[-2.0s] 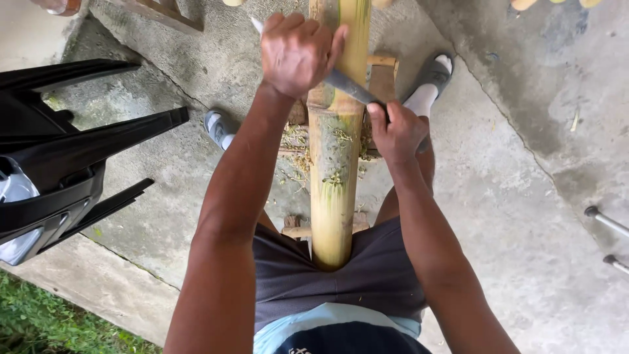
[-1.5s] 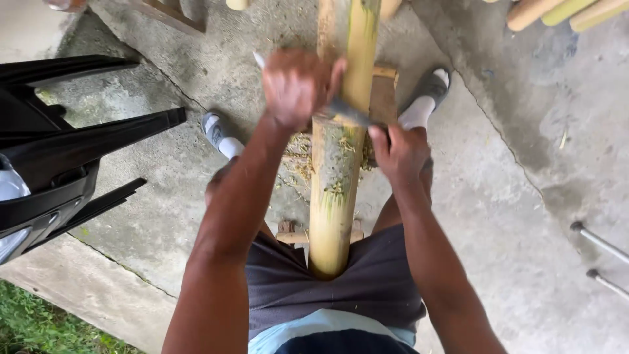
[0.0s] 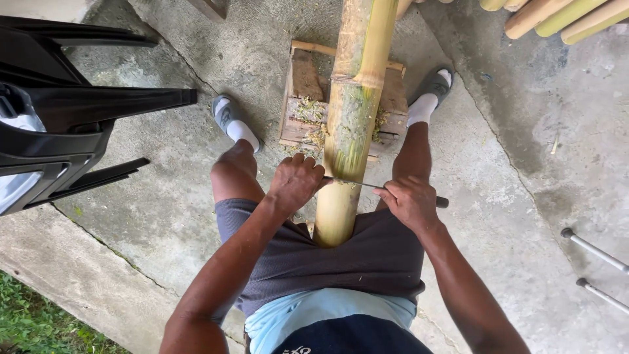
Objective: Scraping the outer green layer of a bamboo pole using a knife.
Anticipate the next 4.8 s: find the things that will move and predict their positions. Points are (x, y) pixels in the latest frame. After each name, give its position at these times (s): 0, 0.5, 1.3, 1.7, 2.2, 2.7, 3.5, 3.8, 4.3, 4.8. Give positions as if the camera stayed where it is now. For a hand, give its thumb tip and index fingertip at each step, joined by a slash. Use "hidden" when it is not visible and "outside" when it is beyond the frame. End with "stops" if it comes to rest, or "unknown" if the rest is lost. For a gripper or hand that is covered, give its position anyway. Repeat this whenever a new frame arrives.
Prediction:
long dark-handled knife: (362, 184) (361, 184) (369, 87) (369, 89) (355, 173) (377, 73) (360, 168) (363, 111) (361, 128) (369, 107)
left hand: (329, 183)/(312, 178) (322, 171)/(305, 175) (321, 67)/(308, 77) (319, 79)/(310, 84) (312, 154)/(303, 161) (323, 54)/(314, 65) (309, 155)/(303, 156) (312, 88)/(303, 101) (313, 102)/(303, 118) (318, 86)/(308, 100)
right hand: (376, 189)/(393, 194) (384, 180)/(399, 185) (403, 85)/(409, 89) (401, 95)/(408, 97) (385, 167)/(390, 171) (412, 85)/(417, 83) (389, 168)/(393, 169) (402, 111)/(407, 115) (399, 130)/(405, 131) (405, 107)/(413, 116)

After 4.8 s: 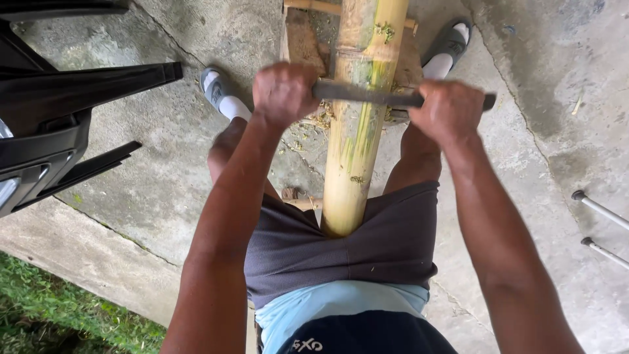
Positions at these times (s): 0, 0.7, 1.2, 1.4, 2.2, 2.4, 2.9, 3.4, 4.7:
long dark-handled knife: (374, 96) (369, 153) (385, 36) (370, 134) (385, 48) (369, 150) (363, 168) (389, 38) (376, 106)
left hand: (314, 73)/(302, 91) (310, 136)/(304, 143) (310, 19)/(310, 25) (326, 115)/(307, 128) (318, 23)/(311, 32) (316, 123)/(309, 138) (317, 158)/(313, 159) (324, 22)/(319, 31) (318, 91)/(313, 102)
right hand: (415, 94)/(424, 105) (407, 147)/(412, 151) (432, 45)/(439, 51) (406, 138)/(409, 133) (426, 56)/(433, 61) (404, 144)/(405, 144) (398, 162)/(399, 166) (433, 49)/(438, 54) (412, 114)/(414, 112)

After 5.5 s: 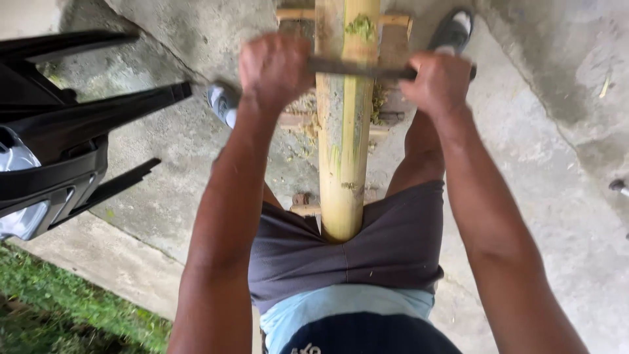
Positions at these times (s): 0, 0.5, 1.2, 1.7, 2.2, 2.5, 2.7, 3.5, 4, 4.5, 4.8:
long dark-handled knife: (362, 70) (353, 182) (361, 57) (351, 43) outside outside (348, 15) (345, 25) (352, 49) (351, 170) (352, 95)
left hand: (299, 58)/(292, 70) (304, 181)/(299, 184) (292, 49)/(293, 51) (317, 46)/(286, 36) outside outside (326, 4)/(287, 8) (322, 24)/(285, 29) (329, 48)/(292, 54) (329, 174)/(304, 180) (323, 97)/(294, 102)
right hand: (402, 72)/(409, 75) (387, 173)/(387, 176) (404, 51)/(412, 54) (370, 55)/(398, 57) outside (372, 14)/(406, 31) (372, 30)/(402, 46) (370, 43)/(396, 54) (372, 58)/(400, 69) (365, 173)/(390, 176) (368, 99)/(397, 109)

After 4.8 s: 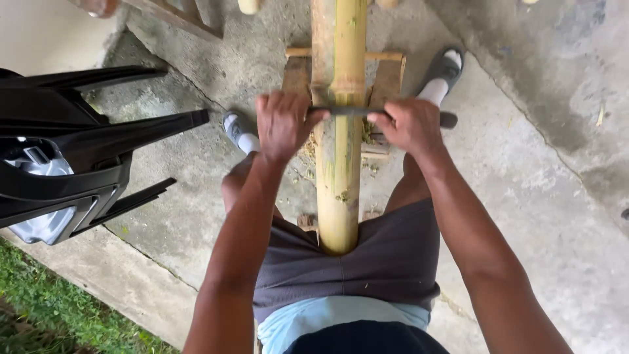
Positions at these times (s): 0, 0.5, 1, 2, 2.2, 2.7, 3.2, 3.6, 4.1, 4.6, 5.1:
long dark-handled knife: (354, 111) (351, 156) (358, 84) (356, 103) (352, 73) (354, 177) (350, 81) (347, 120) (358, 140) (366, 114) (366, 162)
left hand: (327, 112)/(301, 116) (329, 161)/(304, 166) (338, 85)/(311, 90) (330, 106)/(304, 107) (325, 75)/(295, 74) (331, 182)/(308, 186) (324, 84)/(299, 83) (322, 123)/(297, 124) (341, 141)/(315, 144) (350, 112)/(322, 116) (347, 166)/(322, 171)
right hand: (368, 115)/(395, 125) (365, 161)/(389, 169) (373, 90)/(396, 103) (370, 105)/(394, 118) (362, 79)/(394, 86) (369, 183)/(392, 190) (367, 85)/(398, 101) (365, 126)/(394, 135) (376, 143)/(401, 154) (381, 116)/(402, 122) (380, 166)/(399, 174)

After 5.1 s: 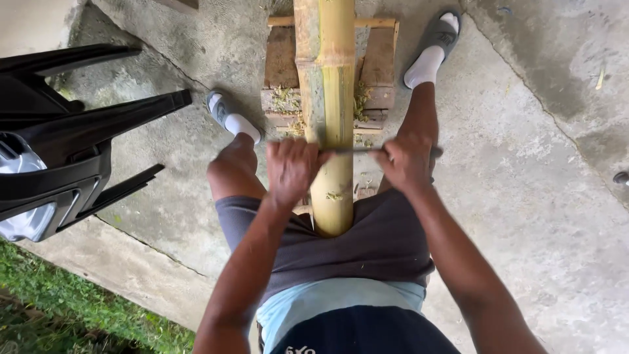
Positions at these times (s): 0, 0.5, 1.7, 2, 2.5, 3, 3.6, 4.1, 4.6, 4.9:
long dark-handled knife: (354, 150) (344, 127) (347, 208) (354, 106) (351, 76) (352, 182) (353, 85) (352, 148) (348, 90) (352, 155)
left hand: (334, 155)/(309, 162) (324, 130)/(296, 134) (321, 210)/(304, 207) (337, 107)/(308, 114) (336, 75)/(305, 79) (337, 180)/(314, 186) (340, 82)/(315, 81) (337, 151)/(308, 163) (330, 95)/(301, 100) (336, 158)/(308, 165)
right hand: (368, 154)/(388, 161) (362, 131)/(384, 136) (363, 210)/(386, 216) (375, 112)/(399, 117) (371, 83)/(390, 88) (366, 178)/(382, 178) (372, 92)/(390, 97) (368, 150)/(385, 150) (364, 91)/(387, 101) (367, 157)/(386, 158)

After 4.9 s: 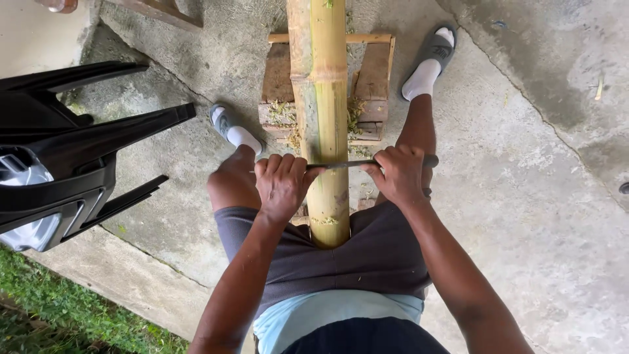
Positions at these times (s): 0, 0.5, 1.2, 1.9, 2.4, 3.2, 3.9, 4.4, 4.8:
long dark-handled knife: (343, 164) (334, 84) (340, 124) (342, 143) (345, 125) (341, 91) (346, 155) (332, 6) (335, 92)
left hand: (325, 167)/(299, 174) (318, 88)/(285, 90) (311, 131)/(286, 137) (315, 152)/(291, 158) (326, 126)/(298, 134) (323, 93)/(298, 92) (328, 157)/(304, 164) (305, 10)/(274, 4) (310, 91)/(283, 102)
right hand: (359, 166)/(378, 166) (354, 90)/(379, 93) (357, 126)/(375, 128) (358, 145)/(378, 145) (366, 128)/(384, 131) (358, 95)/(380, 102) (363, 157)/(380, 166) (354, 21)/(376, 30) (353, 93)/(380, 100)

